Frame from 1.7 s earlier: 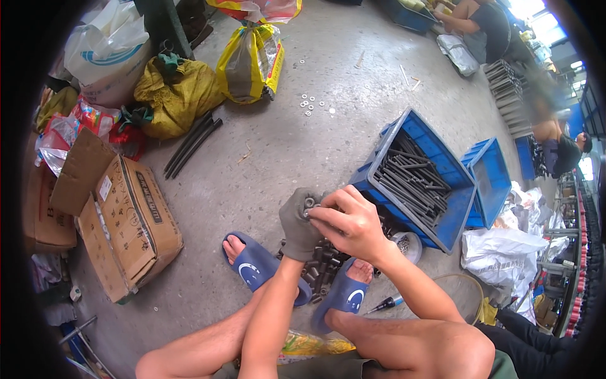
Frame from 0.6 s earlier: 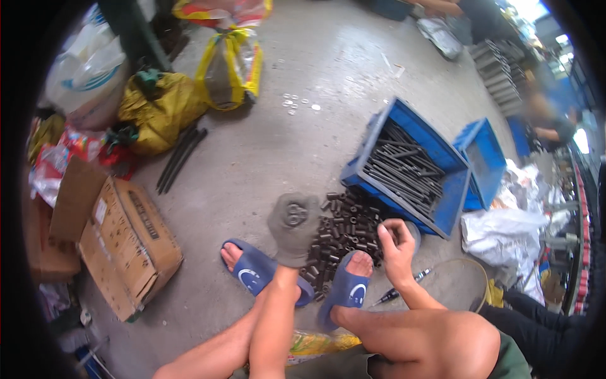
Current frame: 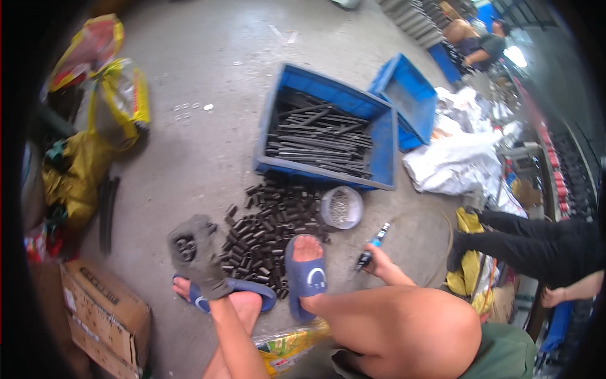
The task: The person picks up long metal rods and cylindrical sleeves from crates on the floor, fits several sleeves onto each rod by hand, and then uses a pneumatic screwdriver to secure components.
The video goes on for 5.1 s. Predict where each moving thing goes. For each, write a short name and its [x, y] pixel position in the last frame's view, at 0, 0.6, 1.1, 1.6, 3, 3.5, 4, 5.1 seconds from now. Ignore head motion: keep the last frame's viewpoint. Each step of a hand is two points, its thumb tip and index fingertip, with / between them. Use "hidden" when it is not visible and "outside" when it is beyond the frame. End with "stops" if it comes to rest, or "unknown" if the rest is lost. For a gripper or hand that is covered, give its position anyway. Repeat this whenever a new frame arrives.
blue and silver pneumatic screwdriver: [371, 248] [281, 200] [76, 310] [95, 291] [208, 216] [265, 176] [298, 190] [290, 192]
bundle of three black rods: [187, 248] [192, 243] [192, 235] [200, 232] [202, 242] [210, 236] [210, 236] [224, 233]
left hand: [202, 224]/[196, 225] [214, 209]/[209, 223] [221, 209]/[208, 214] [227, 204]/[217, 209] [230, 220]/[216, 227] [237, 218]/[220, 228] [235, 222]/[220, 226] [247, 220]/[236, 199]
right hand: [362, 247]/[363, 251] [307, 150]/[308, 127] [184, 199]/[180, 167] [184, 206]/[186, 180] [222, 220]/[214, 184] [218, 212]/[219, 191] [236, 224]/[223, 175] [227, 223]/[222, 190]

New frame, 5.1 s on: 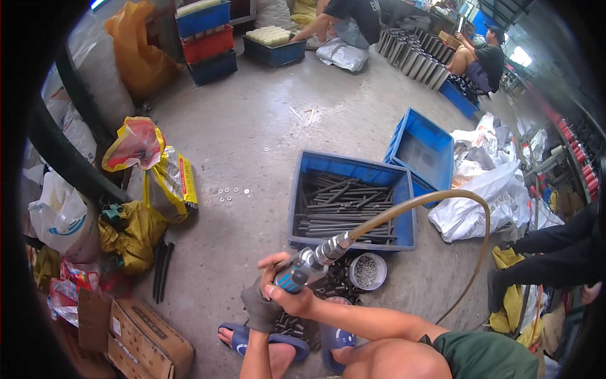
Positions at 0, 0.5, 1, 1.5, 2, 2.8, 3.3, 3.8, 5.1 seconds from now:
blue and silver pneumatic screwdriver: [298, 272] [431, 252] [420, 303] [408, 303] [406, 304] [406, 296] [389, 301] stops
bundle of three black rods: [265, 294] [184, 293] [178, 277] [176, 272] [181, 271] [166, 273] stops
left hand: [289, 283]/[281, 266] [207, 260]/[198, 267] [187, 279]/[166, 265] [184, 282]/[170, 279] [183, 284]/[167, 274] [172, 280]/[152, 276] [200, 287]/[178, 276] [237, 289]/[228, 277] [246, 288]/[242, 278]
right hand: [266, 287]/[263, 263] [429, 245]/[423, 231] [412, 317]/[411, 319] [408, 336]/[408, 339] [407, 349]/[407, 353] [388, 327]/[392, 328] [385, 274]/[390, 273] [360, 209]/[358, 203] [299, 286]/[284, 277]

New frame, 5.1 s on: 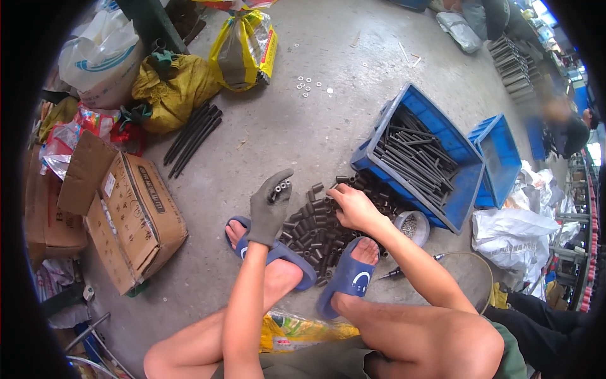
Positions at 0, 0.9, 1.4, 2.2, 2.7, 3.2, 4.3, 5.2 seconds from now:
bundle of three black rods: [279, 189] [272, 186] [273, 188] [290, 188] [264, 178] [271, 179] [282, 182] [287, 186]
handful of short black sleeves: hidden [339, 201] [331, 170] [323, 173] [310, 187] [309, 164] [298, 174] [301, 180]
left hand: [289, 185]/[289, 173] [284, 182]/[282, 171] [284, 182]/[282, 171] [295, 189]/[293, 171] [276, 176]/[275, 166] [280, 178]/[280, 169] [289, 186]/[290, 173] [296, 184]/[295, 170]
right hand: [340, 209]/[329, 193] [338, 206]/[341, 201] [330, 173]/[334, 165] [324, 183]/[326, 173] [311, 195]/[312, 192] [300, 176]/[302, 161] [295, 182]/[290, 168] [301, 182]/[294, 174]

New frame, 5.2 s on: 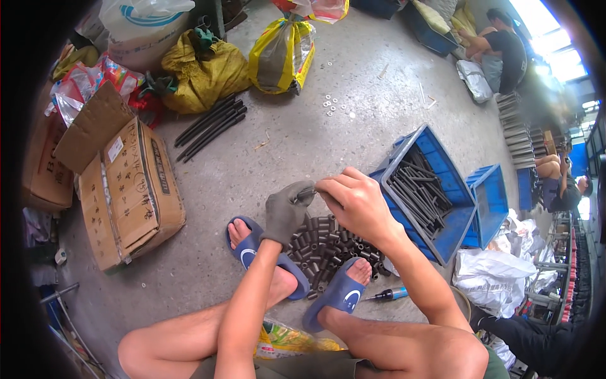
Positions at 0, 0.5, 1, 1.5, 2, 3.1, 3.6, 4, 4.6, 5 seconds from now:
bundle of three black rods: [300, 197] [301, 192] [298, 195] [284, 195] hidden [272, 189] [280, 192] [285, 195] [296, 195] [295, 196]
handful of short black sleeves: [327, 194] [329, 186] [314, 188] hidden hidden [273, 186] [280, 190] [286, 192] [298, 192] [296, 193]
pinch of small silver screws: hidden hidden hidden hidden hidden hidden [401, 256] [405, 237] [300, 184] [293, 187]
left hand: [309, 197]/[311, 184] [308, 195]/[312, 180] [304, 198]/[308, 186] [292, 197]/[288, 197] [269, 195]/[264, 174] [296, 177]/[286, 173] [300, 184]/[296, 181] [306, 186]/[299, 181] [315, 191]/[307, 176] [315, 191]/[309, 175]
right hand: [326, 196]/[322, 187] [324, 189]/[324, 180] [314, 194]/[315, 183] [298, 196]/[303, 191] [272, 198]/[276, 191] [389, 259]/[391, 253] [401, 259]/[404, 254] [404, 239]/[403, 234] [306, 189]/[310, 183] [299, 193]/[300, 184]

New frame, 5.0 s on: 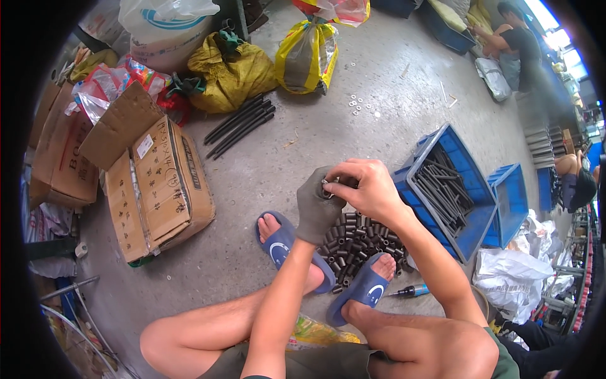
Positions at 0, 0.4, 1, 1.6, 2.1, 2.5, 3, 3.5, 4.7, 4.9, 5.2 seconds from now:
blue and silver pneumatic screwdriver: [412, 291] [412, 291] [412, 291] [412, 291] [412, 291] [422, 289] [434, 292] [490, 214] [379, 154] stops
bundle of three black rods: [325, 191] [324, 190] [319, 187] [315, 178] [310, 186] [312, 180] [326, 189] [330, 185] [337, 179] [336, 180] [339, 183]
handful of short black sleeves: [326, 189] [325, 187] [319, 185] [315, 176] [310, 184] [312, 178] [326, 187] [330, 183] [337, 177] [336, 178] [340, 181]
pinch of small silver screws: [325, 183] [324, 182] [320, 180] [314, 175] [311, 183] [313, 177] [328, 187] [334, 183] hidden hidden hidden
left hand: [345, 187]/[339, 172] [343, 184]/[338, 171] [340, 182]/[332, 170] [327, 175]/[326, 167] [328, 178]/[321, 169] [332, 166]/[325, 171] [345, 178]/[337, 178] [349, 173]/[336, 180] [356, 173]/[342, 178] [356, 171]/[341, 181] [360, 173]/[344, 183]
right hand: [330, 188]/[331, 179] [329, 185]/[332, 176] [322, 186]/[332, 180] [308, 188]/[315, 183] [362, 199]/[363, 196] [422, 284]/[421, 279] [412, 353]/[416, 307] [481, 208]/[483, 178] [358, 157]/[367, 143] [364, 156]/[371, 144] [373, 155]/[381, 147]

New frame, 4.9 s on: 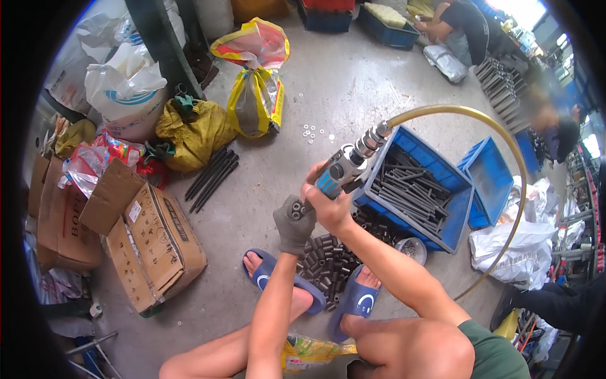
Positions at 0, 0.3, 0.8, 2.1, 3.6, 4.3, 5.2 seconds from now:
blue and silver pneumatic screwdriver: [338, 173] [348, 171] [361, 172] [358, 182] [468, 265] [416, 278] [422, 275]
bundle of three black rods: [297, 211] [301, 213] [305, 216] [306, 216] [293, 235] [288, 257] [282, 241]
handful of short black sleeves: [297, 209] [301, 211] [305, 214] [306, 214] [293, 233] [288, 256] [318, 254]
left hand: [313, 199]/[303, 211] [317, 200]/[306, 212] [321, 206]/[311, 212] [323, 208]/[317, 200] [314, 224]/[300, 224] [299, 240]/[290, 232] [265, 221]/[262, 197]
right hand: [305, 187]/[310, 175] [313, 184]/[319, 174] [324, 182]/[326, 157] [317, 192]/[318, 172] [456, 253]/[455, 244] [391, 341]/[384, 336] [305, 255]/[305, 245]

